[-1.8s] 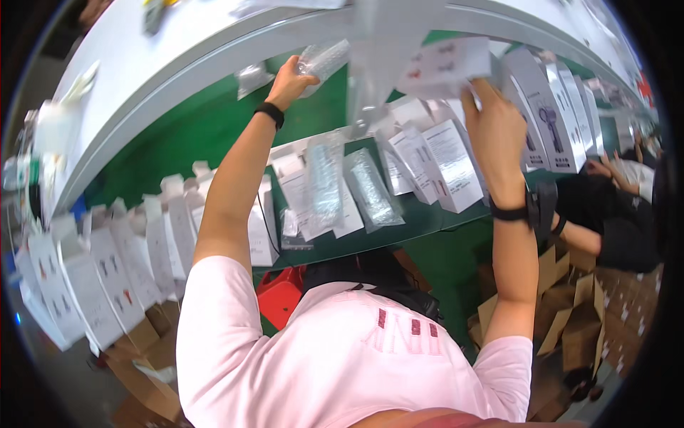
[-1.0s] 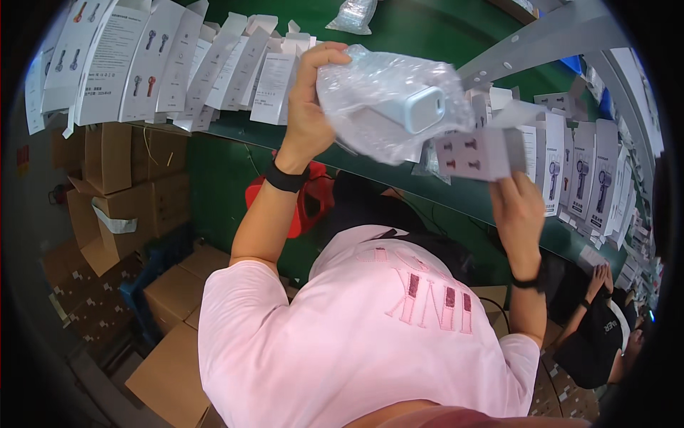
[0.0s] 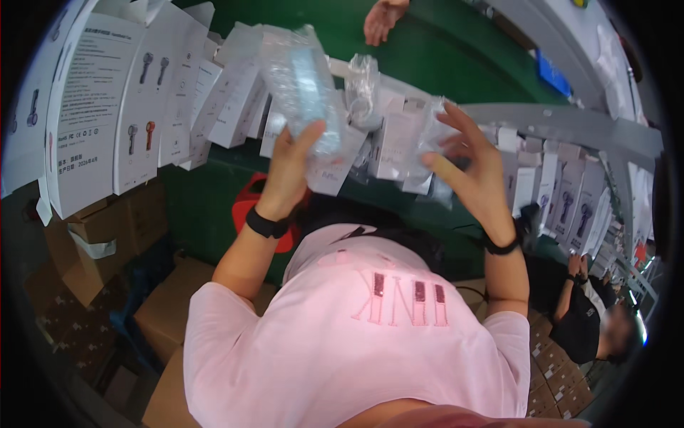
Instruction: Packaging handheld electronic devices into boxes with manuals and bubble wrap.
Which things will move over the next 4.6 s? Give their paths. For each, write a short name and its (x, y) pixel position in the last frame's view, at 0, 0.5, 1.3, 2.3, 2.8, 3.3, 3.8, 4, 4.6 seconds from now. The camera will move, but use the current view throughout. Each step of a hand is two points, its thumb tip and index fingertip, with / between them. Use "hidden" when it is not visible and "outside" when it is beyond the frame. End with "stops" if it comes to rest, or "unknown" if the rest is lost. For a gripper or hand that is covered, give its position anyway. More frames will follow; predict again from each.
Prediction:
bubble-wrapped blue handheld fan: (302, 91) outside hidden hidden hidden hidden hidden hidden hidden
white fan product box: (470, 164) (456, 145) stops
bubble-wrapped blue handheld fan: (363, 91) (363, 91) (358, 98) (507, 171) (523, 202) (490, 222) (454, 239) (456, 256) (453, 271)
white fan product box: (331, 169) (331, 169) (331, 169) (331, 169) (331, 169) (331, 169) (331, 169) (331, 169) (352, 227)
left hand: (324, 126)/(324, 110) (364, 176)/(354, 120) (339, 220)/(326, 190) (438, 216)/(443, 132) (457, 236)/(462, 180) (424, 189)/(450, 251) (423, 221)/(433, 228) (358, 191)/(322, 158) (365, 233)/(336, 192)
right hand: (428, 153)/(445, 109) outside (356, 75)/(369, 63) (508, 235)/(520, 219) (516, 235)/(537, 219) (472, 241)/(493, 229) (520, 211)/(511, 174) (491, 196)/(485, 193) (490, 241)/(481, 216)

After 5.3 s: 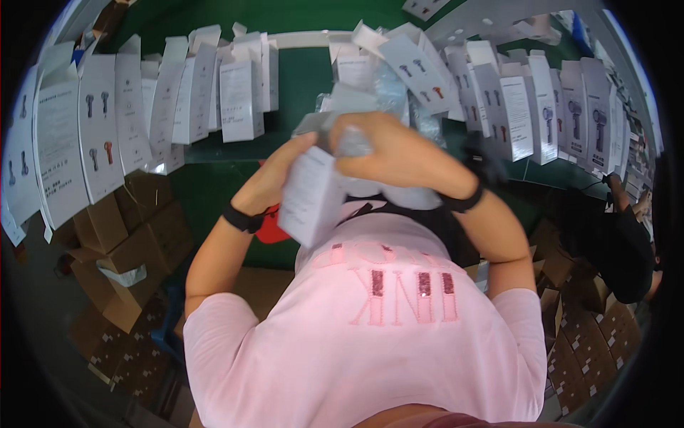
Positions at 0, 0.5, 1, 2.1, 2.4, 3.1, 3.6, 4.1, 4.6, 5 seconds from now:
bubble-wrapped blue handheld fan: (395, 184) (415, 141) (433, 82) (258, 192) (281, 178) (297, 206) (282, 174) hidden hidden hidden
white fan product box: (314, 193) (274, 138) (362, 178) (248, 190) (271, 174) (289, 203) (276, 171) (330, 169) (343, 136) (346, 198)
white fan product box: (424, 7) (424, 7) (424, 7) outside (529, 160) hidden hidden hidden hidden hidden
small clear accessory bag: hidden hidden (289, 87) (289, 87) (289, 87) (288, 87) (223, 137) (307, 168) hidden hidden
left hand: (304, 133)/(327, 147) (281, 116)/(325, 134) (341, 124)/(355, 92) (232, 212)/(229, 179) (248, 196)/(247, 158) (274, 225)/(273, 188) (272, 199)/(242, 145) (319, 197)/(295, 124) (299, 154)/(317, 116) (304, 156)/(331, 133)
right hand: (347, 162)/(342, 144) (407, 80)/(393, 77) unknown

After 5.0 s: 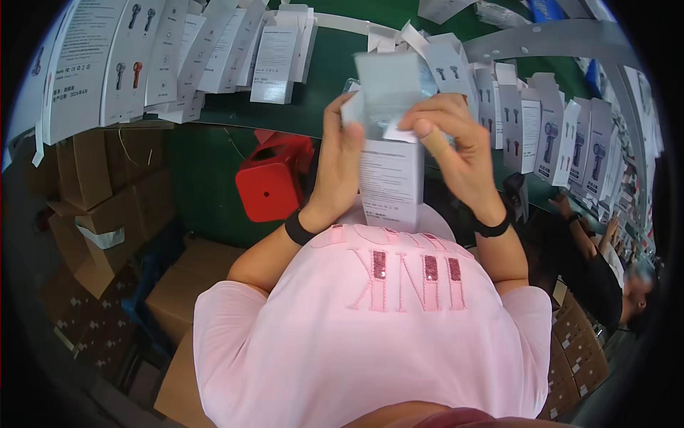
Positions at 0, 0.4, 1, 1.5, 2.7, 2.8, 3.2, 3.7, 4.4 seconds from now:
white fan product box: (389, 171) (416, 166) (466, 195) (529, 195) hidden hidden hidden hidden hidden
white fan product box: hidden hidden (430, 1) (430, 1) (304, 83) (306, 124) (273, 171) (314, 134) (343, 158)
bubble-wrapped blue handheld fan: hidden hidden (341, 29) (341, 29) (341, 29) (341, 29) (352, 50) (376, 64) (443, 161)
left hand: (357, 123)/(377, 111) (409, 161)/(400, 113) (463, 197)/(471, 135) outside (315, 107)/(248, 67) (312, 145)/(256, 103) (291, 192)/(239, 162) (324, 164)/(261, 121) (319, 105)/(331, 93)
right hand: (420, 129)/(414, 125) (440, 144)/(423, 114) (479, 211)/(495, 151) (527, 197)/(547, 203) (471, 191)/(474, 158) (415, 118)/(424, 77) (329, 25)/(354, 15) (356, 37)/(352, 25) (476, 121)/(437, 109)

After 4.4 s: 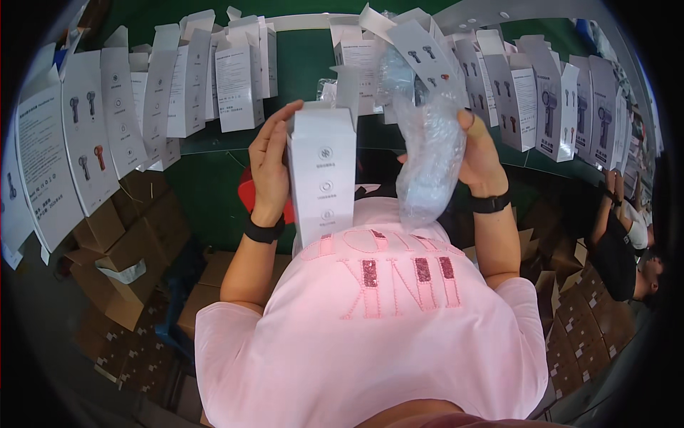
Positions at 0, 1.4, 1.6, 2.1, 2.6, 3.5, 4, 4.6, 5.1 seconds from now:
white fan product box: (323, 171) (301, 74) (301, 74) (301, 68) (272, 92) (427, 227) (419, 232) (308, 194) (249, 199)
bubble-wrapped blue handheld fan: (431, 158) (465, 182) (474, 182) (492, 183) (466, 170) (514, 139) (495, 208) (304, 178) (240, 167)
small clear accessory bag: hidden hidden hidden hidden hidden (297, 86) (297, 86) (297, 86) (278, 26)
left hand: (282, 125)/(296, 104) outside (289, 26)/(270, 22) (270, 39)/(269, 45) (269, 54)/(295, 68) (410, 185)/(409, 152) (403, 174)/(419, 145) (263, 173)/(296, 158) (191, 173)/(229, 142)
right hand: (462, 110)/(417, 98) (508, 146)/(490, 142) (525, 143)/(507, 137) (550, 161)/(539, 155) (521, 144)/(504, 126) (611, 157)/(594, 100) (552, 178)/(513, 130) (301, 81)/(289, 75) (302, 36)/(307, 35)

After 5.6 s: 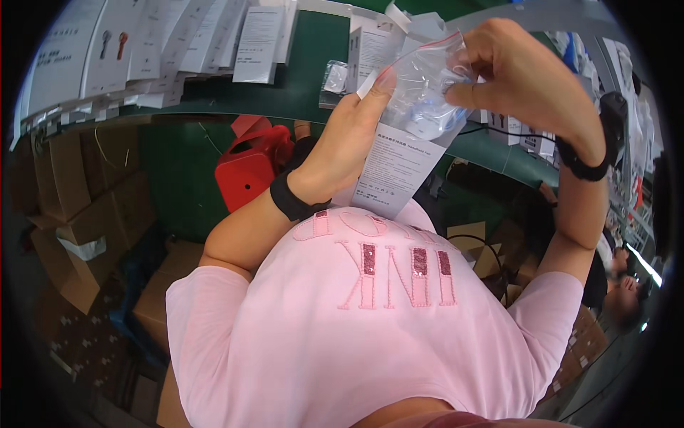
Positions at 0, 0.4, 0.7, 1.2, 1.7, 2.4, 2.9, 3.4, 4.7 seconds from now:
white fan product box: (398, 166) (412, 163) (422, 169) (442, 162) (443, 172) (485, 182) (521, 163) (541, 156) hidden
small clear accessory bag: (427, 94) (426, 113) (457, 140) (451, 135) hidden hidden hidden hidden hidden
bubble-wrapped blue handheld fan: (405, 62) (405, 62) (405, 62) (405, 62) (405, 62) (405, 62) (405, 62) (405, 62) (420, 59)
left hand: (386, 66)/(418, 90) (413, 76)/(437, 101) (428, 88)/(445, 117) (432, 174)/(431, 91) (433, 178)/(445, 126) (470, 204)/(497, 157) (388, 119)/(379, 103) (392, 76)/(365, 48) (404, 77)/(365, 25)
right hand: (458, 92)/(470, 76) (464, 140)/(466, 126) (458, 175)/(449, 148) (509, 156)/(510, 129) (474, 160)/(470, 130) (480, 208)/(496, 156) (524, 165)/(536, 168) (533, 179)/(538, 154) (418, 55)/(442, 36)

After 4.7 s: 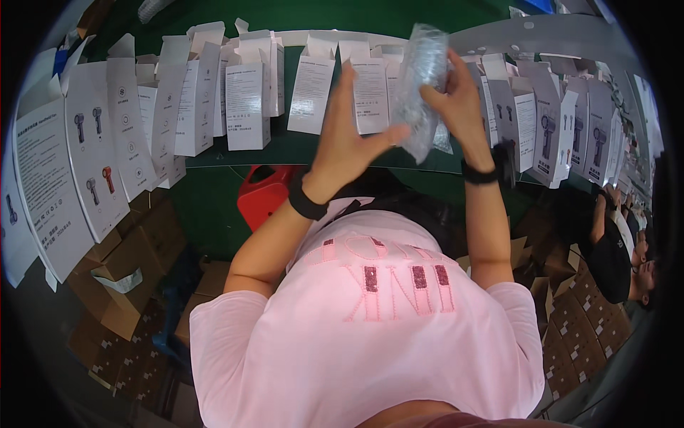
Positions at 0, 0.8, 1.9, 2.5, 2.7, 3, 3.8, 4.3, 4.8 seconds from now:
bubble-wrapped blue handheld fan: (419, 91) (430, 137) outside hidden hidden hidden hidden hidden hidden
bubble-wrapped blue handheld fan: hidden hidden outside outside (319, 36) (339, 14) (422, 183) (476, 163) (472, 210)
left hand: (400, 129)/(351, 68) (411, 224)/(401, 139) (307, 173)/(300, 152) (322, 114)/(285, 79) (329, 99)/(294, 63) (363, 78)/(285, 20) (419, 201)/(437, 124) (469, 200)/(465, 101) (467, 215)/(467, 180)
right hand: (415, 91)/(442, 57) (486, 181)/(494, 175) outside (334, 56)/(321, 15) (334, 78)/(312, 45) (379, 28)/outside (450, 152)/(457, 56) (491, 217)/(519, 170) (510, 189)/(471, 95)

